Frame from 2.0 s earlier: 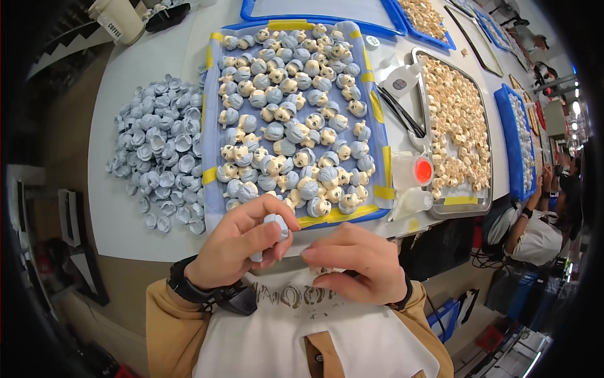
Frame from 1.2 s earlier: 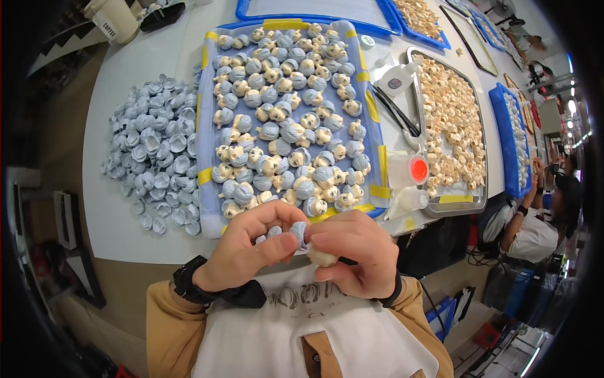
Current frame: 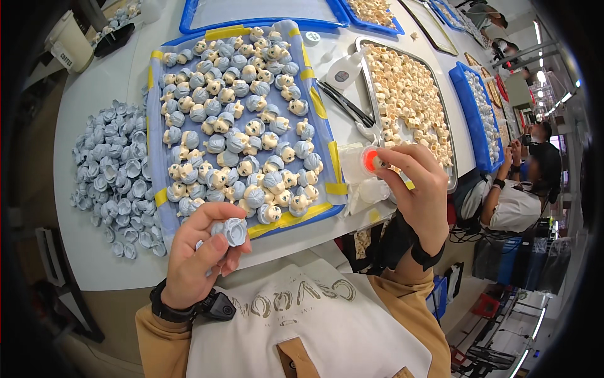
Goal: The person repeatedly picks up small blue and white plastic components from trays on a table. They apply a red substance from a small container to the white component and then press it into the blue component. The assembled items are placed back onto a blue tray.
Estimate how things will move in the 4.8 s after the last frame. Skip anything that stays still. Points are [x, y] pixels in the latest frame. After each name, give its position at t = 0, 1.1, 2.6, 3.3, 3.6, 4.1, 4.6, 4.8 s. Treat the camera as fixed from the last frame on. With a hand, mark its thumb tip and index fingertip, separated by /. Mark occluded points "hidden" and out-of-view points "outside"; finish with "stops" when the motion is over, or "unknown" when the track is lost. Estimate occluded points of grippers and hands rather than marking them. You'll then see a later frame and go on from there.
cream doll head: [379, 163] [379, 163] [262, 235] [296, 179] hidden hidden hidden hidden
blue plastic hair shell: [234, 232] [230, 249] hidden hidden hidden hidden hidden hidden
left hand: [219, 235]/[238, 211] [210, 253]/[237, 231] [237, 223]/[259, 239] [199, 215]/[217, 223] [229, 279]/[251, 241] [271, 191]/[230, 198] [182, 167]/[207, 173] [191, 178]/[182, 172]
right hand: [384, 170]/[385, 154] [382, 169]/[384, 154] [261, 242]/[249, 202] [302, 188]/[301, 155] [248, 327]/[219, 272] [242, 311]/[220, 266] [248, 307]/[220, 246] [248, 294]/[229, 239]

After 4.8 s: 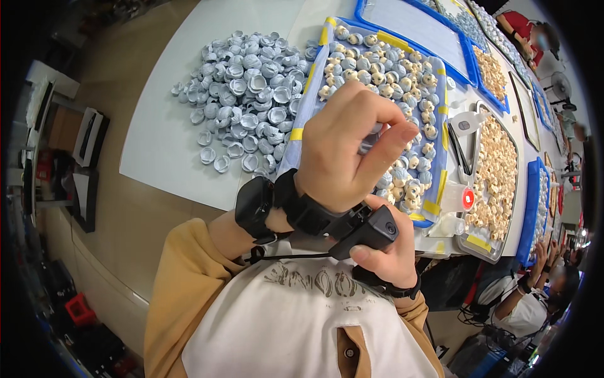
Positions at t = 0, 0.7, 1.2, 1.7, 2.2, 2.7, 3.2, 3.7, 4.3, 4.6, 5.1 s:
cream doll head: hidden hidden hidden hidden [448, 262] [391, 251] [482, 199] [469, 201] [473, 215] [403, 251] [375, 251]
blue plastic hair shell: hidden hidden hidden hidden [339, 223] [338, 223] [336, 244] [350, 226] [362, 227] [371, 245] [359, 237]
left hand: [408, 127]/[394, 120] [385, 120]/[386, 142] [392, 232]/[382, 244] [358, 204]/[347, 240] [329, 236]/[345, 238] [342, 207]/[351, 234] [334, 264]/[343, 237] [342, 237]/[354, 213] [352, 235]/[367, 214] [371, 255]/[364, 224] [355, 264]/[357, 217]
right hand: [347, 253]/[349, 200] [321, 274]/[341, 206] [487, 232]/[496, 213] [485, 224]/[489, 218] [441, 269]/[453, 255] [393, 262]/[400, 239] [481, 215]/[489, 198] [470, 211]/[473, 197] [470, 223]/[483, 211] [396, 260]/[419, 241] [370, 261]/[389, 237]

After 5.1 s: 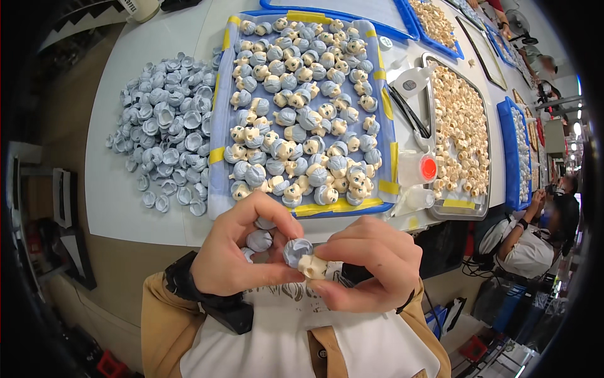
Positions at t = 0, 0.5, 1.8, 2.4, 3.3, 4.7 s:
cream doll head: [313, 266] [302, 261] hidden hidden hidden hidden
cream doll head: hidden hidden hidden [475, 190] hidden [435, 175]
blue plastic hair shell: hidden hidden [254, 246] [294, 246] [272, 258] [280, 227]
left hand: [300, 279]/[289, 231] [297, 287]/[277, 242] [237, 254]/[254, 246] [279, 235]/[310, 243] [281, 271]/[294, 264] [264, 230]/[285, 211]
right hand: [313, 276]/[324, 249] [294, 292]/[307, 241] [338, 198]/[349, 157] [473, 197]/[481, 183] [304, 279]/[292, 266] [433, 185]/[445, 171]

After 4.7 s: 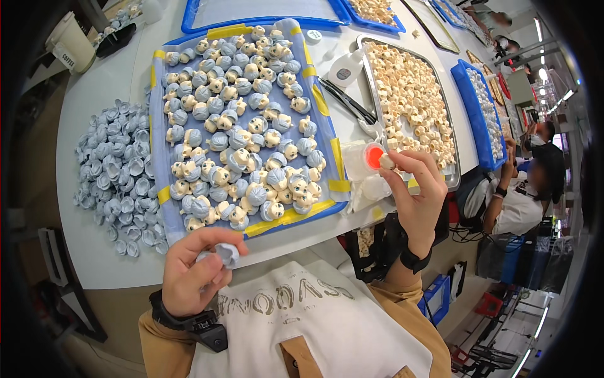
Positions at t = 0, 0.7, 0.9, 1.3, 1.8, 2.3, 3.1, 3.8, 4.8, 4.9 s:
cream doll head: [387, 162] [262, 271] [263, 273] [260, 270] [266, 283] [262, 281] hidden hidden hidden hidden
blue plastic hair shell: [226, 255] [253, 271] [253, 271] [250, 269] [253, 276] [264, 289] [326, 179] stops
cream doll head: hidden hidden hidden hidden hidden hidden [414, 167] hidden [381, 159] [381, 159]
blue plastic hair shell: hidden [218, 269] [222, 268] [222, 266] [218, 273] [221, 278] [216, 243] hidden [230, 251] [227, 248]
left hand: [214, 260]/[234, 236] [252, 281]/[255, 253] [255, 274]/[259, 245] [247, 265]/[240, 220] [255, 286]/[254, 257] [254, 290]/[238, 215] [206, 230]/[233, 209] [240, 282]/[254, 246] [216, 261]/[236, 230] [215, 258]/[234, 227]
right hand: [388, 172]/[396, 155] [281, 277]/[266, 267] [280, 278]/[260, 262] [265, 283]/[251, 251] [271, 298]/[257, 276] [260, 289]/[254, 256] [418, 169]/[421, 161] [269, 286]/[246, 269] [383, 166]/[386, 151] [382, 166]/[386, 151]

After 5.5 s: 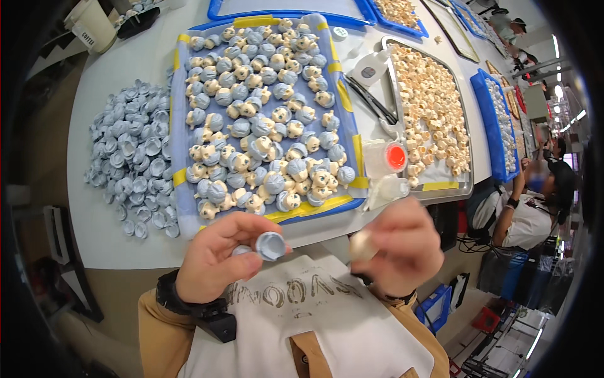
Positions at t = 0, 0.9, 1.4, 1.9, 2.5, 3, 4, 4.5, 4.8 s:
cream doll head: [361, 246] [283, 252] hidden hidden hidden hidden hidden hidden hidden
cream doll head: hidden hidden hidden [431, 160] [418, 159] [402, 158] [279, 264] [313, 177] hidden
blue plastic hair shell: [242, 252] [224, 260] [213, 265] [257, 258] [271, 285] [260, 247] [269, 264] [323, 189] hidden
left hand: [256, 259]/[271, 226] [259, 261]/[276, 258] [191, 248]/[237, 236] [246, 265]/[269, 234] [262, 283]/[279, 269] [253, 263]/[264, 226] [258, 265]/[266, 226] [149, 262]/[164, 207] [122, 261]/[98, 238]
right hand: [355, 246]/[375, 229] [267, 276]/[277, 234] [336, 195]/[340, 149] [431, 170]/[435, 155] [297, 284]/[288, 261] [402, 162]/[409, 152] [285, 276]/[287, 253] [314, 204]/[325, 169] [324, 162]/[319, 117]

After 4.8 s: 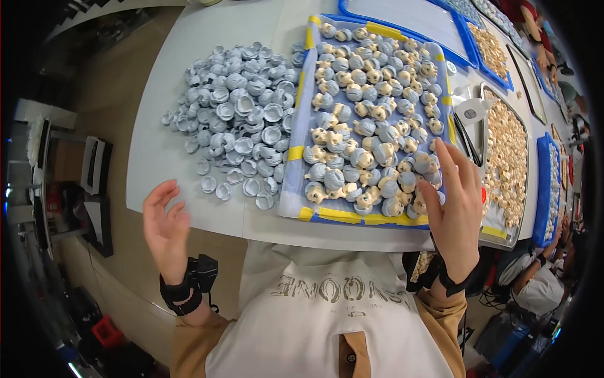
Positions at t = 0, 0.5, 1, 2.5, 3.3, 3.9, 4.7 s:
handful of blue plastic hair shells: hidden [217, 182] [217, 189] [254, 273] [334, 266] [338, 251] [355, 251]
cream doll head: hidden hidden hidden [502, 204] [406, 267] [500, 219] [483, 199]
left hand: [189, 214]/[167, 182] [230, 188]/[205, 160] [224, 185]/[216, 176] [261, 238]/[255, 252] [349, 232]/[337, 273] [340, 250]/[349, 256] [349, 250]/[361, 242]
right hand: [430, 182]/[442, 144] [420, 218]/[429, 187] [413, 220]/[419, 190] [502, 211]/[509, 200] [388, 281]/[412, 251] [497, 224]/[512, 213] [482, 208]/[492, 196]

